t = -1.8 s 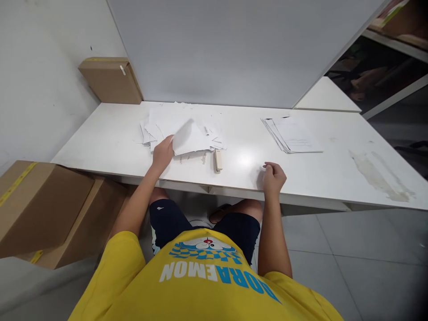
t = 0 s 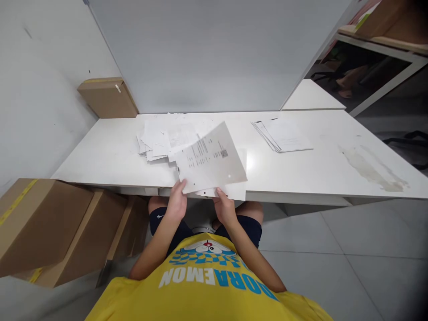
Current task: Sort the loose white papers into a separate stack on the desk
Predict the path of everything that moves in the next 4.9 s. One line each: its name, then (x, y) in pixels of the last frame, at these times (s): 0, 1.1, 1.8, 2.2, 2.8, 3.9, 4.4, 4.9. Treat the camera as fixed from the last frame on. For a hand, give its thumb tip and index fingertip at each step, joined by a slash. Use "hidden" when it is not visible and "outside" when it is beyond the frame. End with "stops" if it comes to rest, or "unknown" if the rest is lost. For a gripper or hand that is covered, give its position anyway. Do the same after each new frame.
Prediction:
white printed sheets with QR code: (211, 163) (169, 176) (221, 192) (245, 189) (243, 182) (308, 143) (287, 134) (285, 134)
left hand: (187, 178)/(189, 174) (150, 173)/(137, 167) (186, 185)/(183, 174) (208, 173)/(215, 163) (203, 175)/(216, 165) (173, 157)/(171, 146) (172, 159)/(170, 148) (169, 159)/(173, 150)
right hand: (219, 188)/(219, 175) (191, 178)/(188, 170) (239, 196)/(236, 193) (263, 197)/(260, 194) (260, 189)/(257, 187) (313, 167)/(317, 165) (292, 152)/(315, 146) (292, 157)/(300, 152)

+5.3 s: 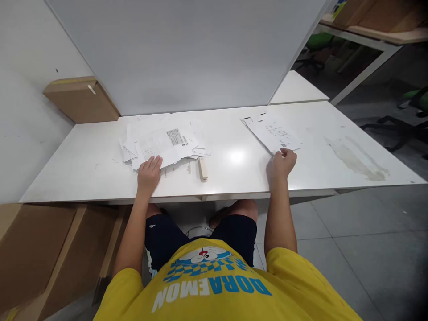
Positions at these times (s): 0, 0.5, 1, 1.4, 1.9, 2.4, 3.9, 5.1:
white sheets with faint print: (164, 144) (164, 146) (165, 145) (169, 140) (171, 138) (168, 138) (265, 167) (231, 198)
left hand: (159, 168)/(164, 158) (169, 167)/(170, 156) (163, 162)/(165, 154) (186, 155)/(182, 142) (181, 151)/(182, 149) (176, 147)/(178, 149) (230, 171)/(227, 159) (205, 170)/(208, 162)
right hand: (280, 153)/(280, 149) (222, 173)/(216, 172) (224, 182)/(218, 182) (223, 182)/(217, 182) (223, 182)/(216, 183) (218, 184)/(212, 184) (287, 162)/(289, 159) (253, 193)/(251, 190)

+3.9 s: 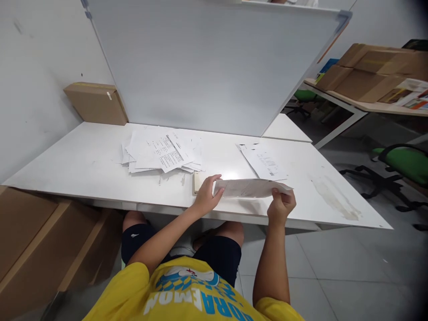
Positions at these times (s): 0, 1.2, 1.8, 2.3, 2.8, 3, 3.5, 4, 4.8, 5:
white sheets with faint print: (253, 188) (222, 214) (223, 212) (221, 211) (268, 177) (269, 165) (261, 164) stops
white printed forms with dark header: (171, 151) (171, 151) (171, 151) (171, 151) (171, 151) (171, 151) (167, 152) (176, 163) (178, 170) (186, 172)
left hand: (223, 189)/(221, 176) (199, 184)/(203, 177) (198, 184)/(202, 176) (199, 184)/(204, 181) (196, 180)/(201, 173) (195, 178)/(199, 172) (175, 175)/(178, 165) (172, 181)/(179, 175) (174, 188)/(182, 180) (161, 180)/(169, 168)
right hand: (274, 189)/(276, 186) (241, 214)/(240, 212) (240, 210)/(238, 208) (239, 210)/(237, 208) (282, 193)/(284, 198) (281, 174)/(285, 178) (282, 177)/(295, 181) (243, 186)/(240, 185) (186, 184)/(195, 175) (195, 182)/(204, 171)

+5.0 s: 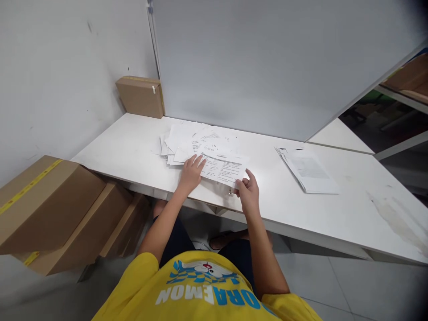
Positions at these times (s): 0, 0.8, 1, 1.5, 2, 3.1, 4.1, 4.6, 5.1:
white printed forms with dark header: (223, 168) (223, 174) (224, 171) (220, 141) (241, 162) (296, 194) (305, 195) (303, 194) (316, 204)
left hand: (197, 172)/(206, 161) (192, 172)/(203, 164) (191, 171)/(202, 163) (197, 169)/(199, 162) (212, 183)/(218, 174) (255, 185)/(246, 169) (272, 197)/(268, 170) (279, 202)/(280, 191) (279, 198)/(280, 195)
right hand: (237, 179)/(244, 169) (245, 200)/(247, 193) (243, 202)/(243, 197) (209, 185)/(211, 175) (227, 182)/(220, 169) (273, 190)/(276, 180) (260, 196)/(259, 182) (263, 196)/(261, 183) (257, 198)/(258, 185)

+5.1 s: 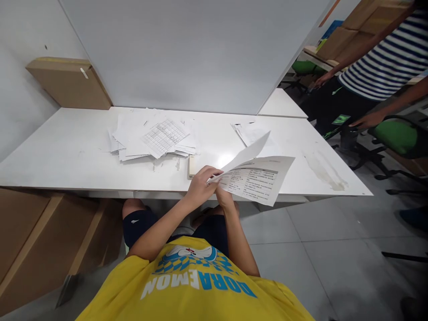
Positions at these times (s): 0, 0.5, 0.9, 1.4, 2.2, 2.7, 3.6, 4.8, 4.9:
white printed forms with dark header: (253, 174) (239, 167) (233, 170) (230, 191) (218, 196) (217, 191) hidden (251, 139) (251, 139)
white sheets with printed grid table: (163, 136) (163, 136) (163, 136) (163, 136) (163, 136) (163, 136) (163, 136) (164, 144) (165, 147)
left hand: (222, 177)/(224, 173) (213, 173)/(219, 170) (214, 175)/(213, 168) (211, 181)/(210, 171) (186, 174)/(197, 169) (183, 175)/(197, 170) (183, 177)/(195, 167) (154, 165)/(161, 155) (154, 168)/(162, 158)
right hand: (210, 180)/(212, 167) (251, 172)/(261, 160) (252, 175)/(258, 170) (253, 190)/(250, 186) (239, 193)/(236, 192) (238, 190)/(236, 190) unknown

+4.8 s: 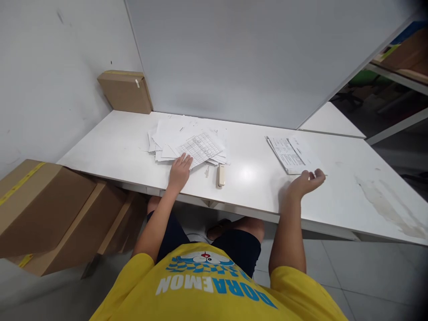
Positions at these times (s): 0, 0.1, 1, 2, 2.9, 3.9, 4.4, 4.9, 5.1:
white sheets with printed grid table: (199, 148) (201, 151) (223, 162) (180, 174) (219, 208) (249, 205) (248, 204) (288, 166) (302, 152)
left hand: (187, 167)/(194, 158) (186, 169)/(195, 161) (197, 171)/(191, 158) (153, 168)/(152, 164) (191, 189)/(189, 175) (216, 183)/(229, 178) (212, 187)/(227, 182) (208, 186)/(225, 179) (208, 186)/(224, 180)

